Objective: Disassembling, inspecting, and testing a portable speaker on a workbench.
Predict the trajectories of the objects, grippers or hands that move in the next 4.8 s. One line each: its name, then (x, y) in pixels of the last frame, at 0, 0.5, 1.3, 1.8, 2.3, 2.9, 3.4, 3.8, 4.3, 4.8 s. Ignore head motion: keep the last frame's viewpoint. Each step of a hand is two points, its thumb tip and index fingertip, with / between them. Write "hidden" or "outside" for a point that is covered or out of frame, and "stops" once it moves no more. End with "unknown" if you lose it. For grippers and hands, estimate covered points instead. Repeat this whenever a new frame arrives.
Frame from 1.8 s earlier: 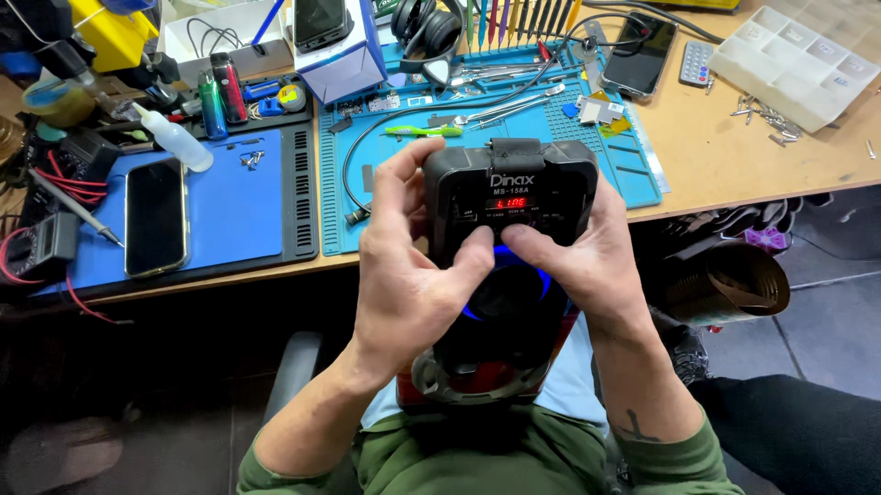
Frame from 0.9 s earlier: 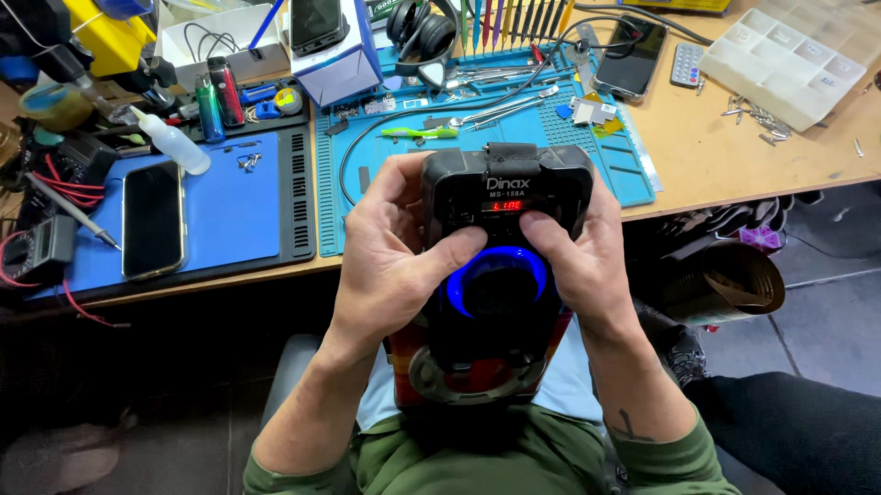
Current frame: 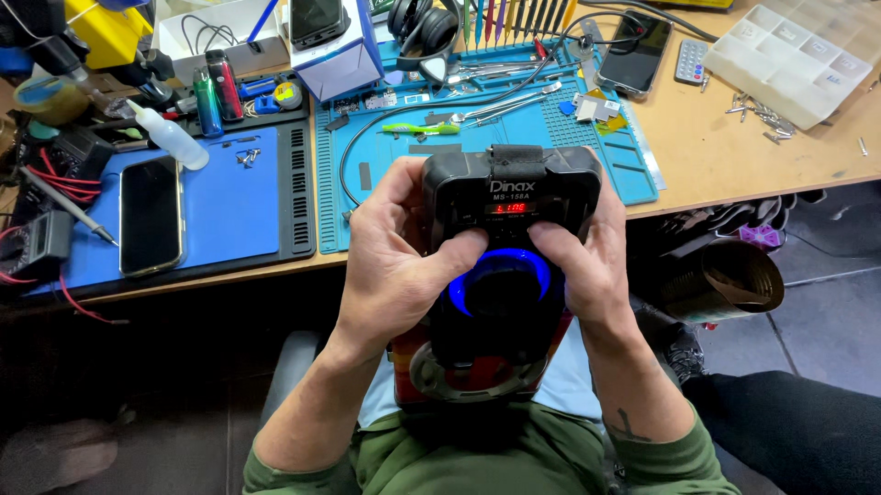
small black Dinax faceplate: (512, 203) (512, 203) (512, 203) (509, 199) (504, 205) (505, 199) (522, 208) (533, 214) (535, 212) (497, 202)
left hand: (485, 231)/(463, 187) (486, 231)/(464, 191) (486, 235)/(468, 185) (465, 234)/(457, 172) (441, 241)/(441, 215) (465, 212)/(447, 229) (458, 219)/(463, 212) (471, 217)/(475, 214) (495, 201)/(496, 188) (451, 205)/(462, 164)

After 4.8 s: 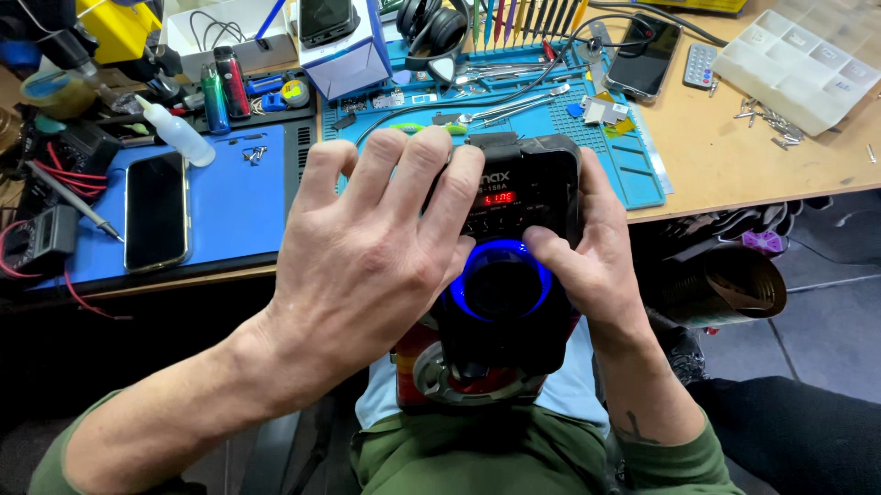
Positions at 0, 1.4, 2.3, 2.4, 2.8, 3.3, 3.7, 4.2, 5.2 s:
black speaker control panel with blue-lit knob: (504, 264) (499, 265) (519, 264) (518, 257) (522, 254) (502, 254) (470, 235) (477, 243) (529, 140)
small black Dinax faceplate: (501, 197) (335, 131) (291, 174) stops
left hand: (455, 199)/(467, 156) (297, 146)/(286, 148) (441, 216)/(453, 187) (450, 216)/(472, 193) (434, 240)/(473, 199) (479, 192)/(465, 209) (475, 111)/(490, 156) (528, 143)/(546, 175) (530, 144)/(523, 90)
right hand: (529, 225)/(530, 169) (511, 229)/(529, 155) (535, 232)/(542, 164) (537, 232)/(544, 157) (529, 252)/(551, 184) (547, 236)/(573, 162) (585, 213)/(605, 101) (562, 168)/(545, 152) (535, 205)/(580, 139)

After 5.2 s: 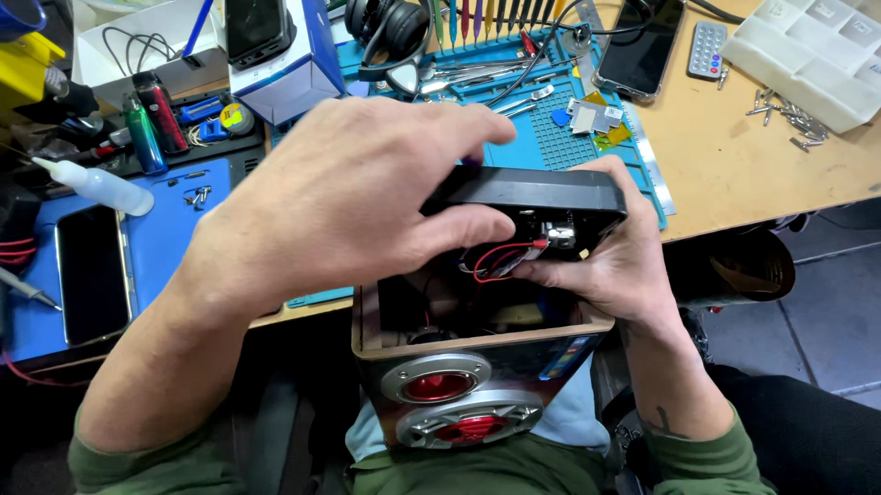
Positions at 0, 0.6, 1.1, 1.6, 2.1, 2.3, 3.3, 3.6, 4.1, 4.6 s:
black speaker control panel with blue-lit knob: (502, 203) (459, 198) (447, 195) (460, 189) (461, 196) (453, 196) (444, 225) (409, 234) (380, 206) (363, 202)
wooden speaker cabinet with red and silver front: (475, 351) (475, 351) (475, 351) (475, 351) (475, 351) (475, 351) (467, 354) (457, 345) (459, 337) (467, 339)
left hand: (499, 231)/(489, 154) (368, 222)/(343, 149) (365, 240)/(333, 171) (529, 252)/(512, 169) (527, 246)/(526, 171) (519, 248)/(520, 178) (490, 256)/(457, 204) (445, 252)/(410, 182) (411, 230)/(332, 183) (382, 255)/(356, 202)
right hand: (515, 268)/(566, 185) (522, 262)/(560, 182) (505, 259)/(557, 167) (509, 261)/(561, 168) (507, 262)/(552, 166) (505, 264)/(559, 142) (557, 314)/(542, 209) (530, 300)/(507, 194) (530, 246)/(490, 201) (409, 182)/(396, 176)

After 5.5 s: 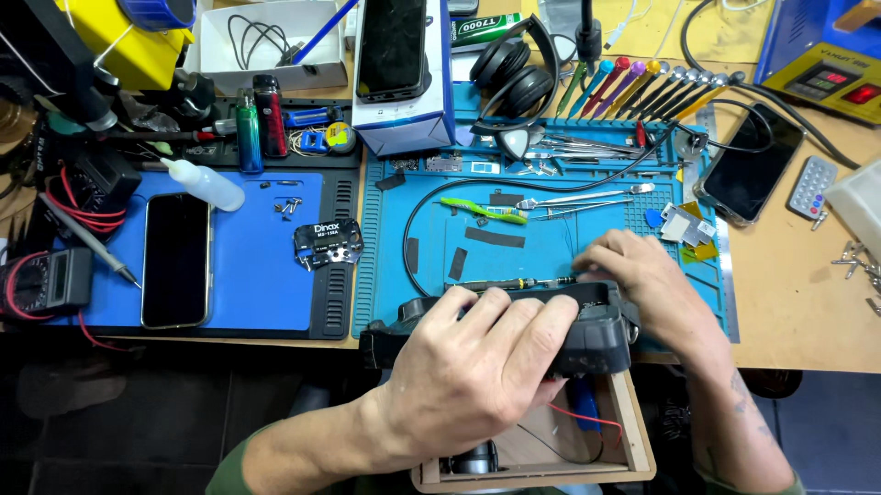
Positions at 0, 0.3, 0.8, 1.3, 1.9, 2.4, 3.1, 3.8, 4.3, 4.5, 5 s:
black speaker control panel with blue-lit knob: (502, 333) (520, 327) (518, 334) (512, 335) (545, 310) (558, 310) stops
tiny screw: hidden hidden hidden (274, 206) (633, 217) (620, 337) (609, 330) (609, 325) (617, 324) (615, 325) hidden
left hand: (578, 356)/(560, 295) (568, 364)/(579, 290) (559, 372)/(564, 303) (554, 367)/(553, 303) (576, 357)/(593, 276) (596, 340)/(608, 271) (586, 330)/(601, 270) (590, 329)/(597, 266) (594, 335)/(589, 259) (592, 336)/(591, 264) (593, 342)/(597, 261)
right hand: (583, 276)/(575, 268) (475, 196)/(471, 196) (290, 208)/(270, 215) (280, 199)/(289, 198) (645, 226)/(655, 231) (620, 339)/(628, 336) (610, 330)/(621, 333) (610, 327)/(618, 330) (618, 323)/(623, 328) (612, 323)/(620, 335) (618, 324)/(632, 359)

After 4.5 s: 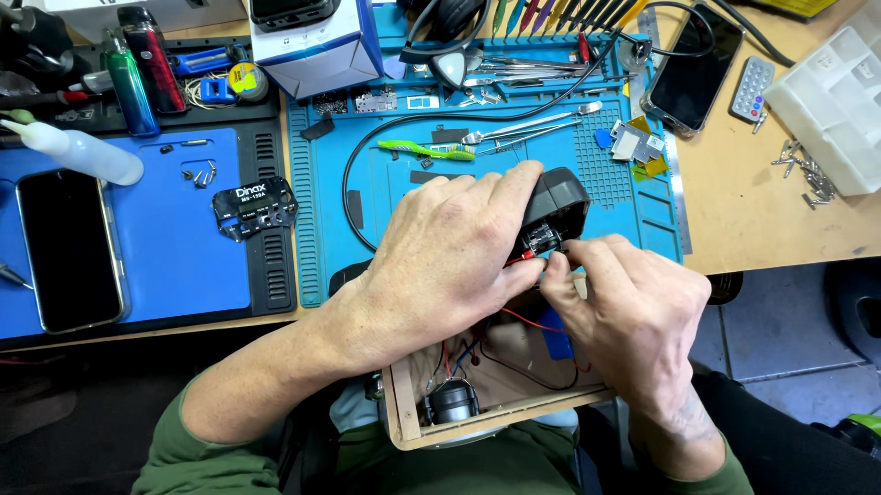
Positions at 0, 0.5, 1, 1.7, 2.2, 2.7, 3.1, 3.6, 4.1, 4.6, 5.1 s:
right hand: (557, 245)/(566, 257) (563, 246)/(580, 280) (556, 254)/(567, 249) (564, 250)/(574, 280) (565, 251)/(575, 278) (560, 253)/(568, 254) (561, 255)/(569, 254) (569, 246)/(569, 258) (564, 242)/(573, 249) (567, 248)/(568, 246) (570, 243)/(561, 246)

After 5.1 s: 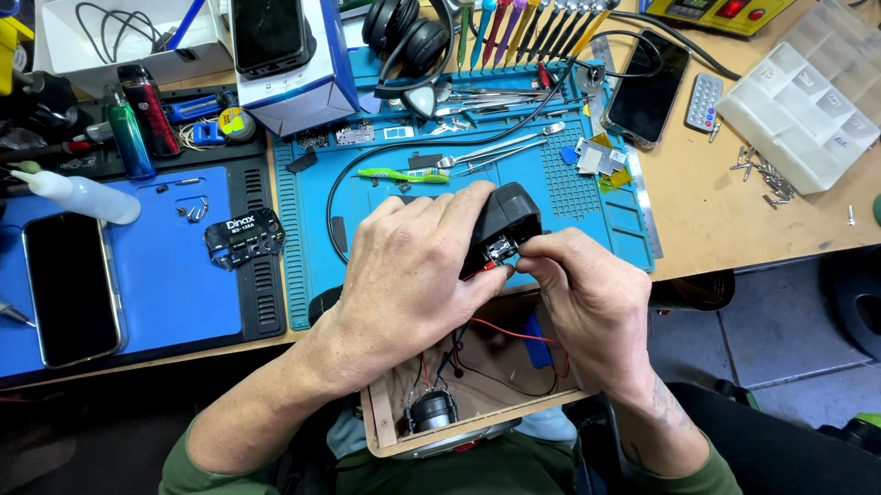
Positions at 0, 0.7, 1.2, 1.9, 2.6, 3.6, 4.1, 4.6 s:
black speaker control panel with blue-lit knob: (461, 245) (460, 247) (459, 249) (463, 252) (469, 265) (464, 434) (482, 408) (468, 395)
left hand: (498, 264)/(488, 198) (498, 269)/(486, 197) (501, 273)/(485, 204) (503, 271)/(483, 200) (519, 269)/(508, 199) outside/(535, 477) outside outside
right hand: (529, 253)/(522, 256) (514, 254)/(530, 251) (527, 251)/(532, 268) (519, 260)/(536, 277) (539, 279)/(545, 292) outside/(619, 477) outside/(575, 408) outside/(516, 494)

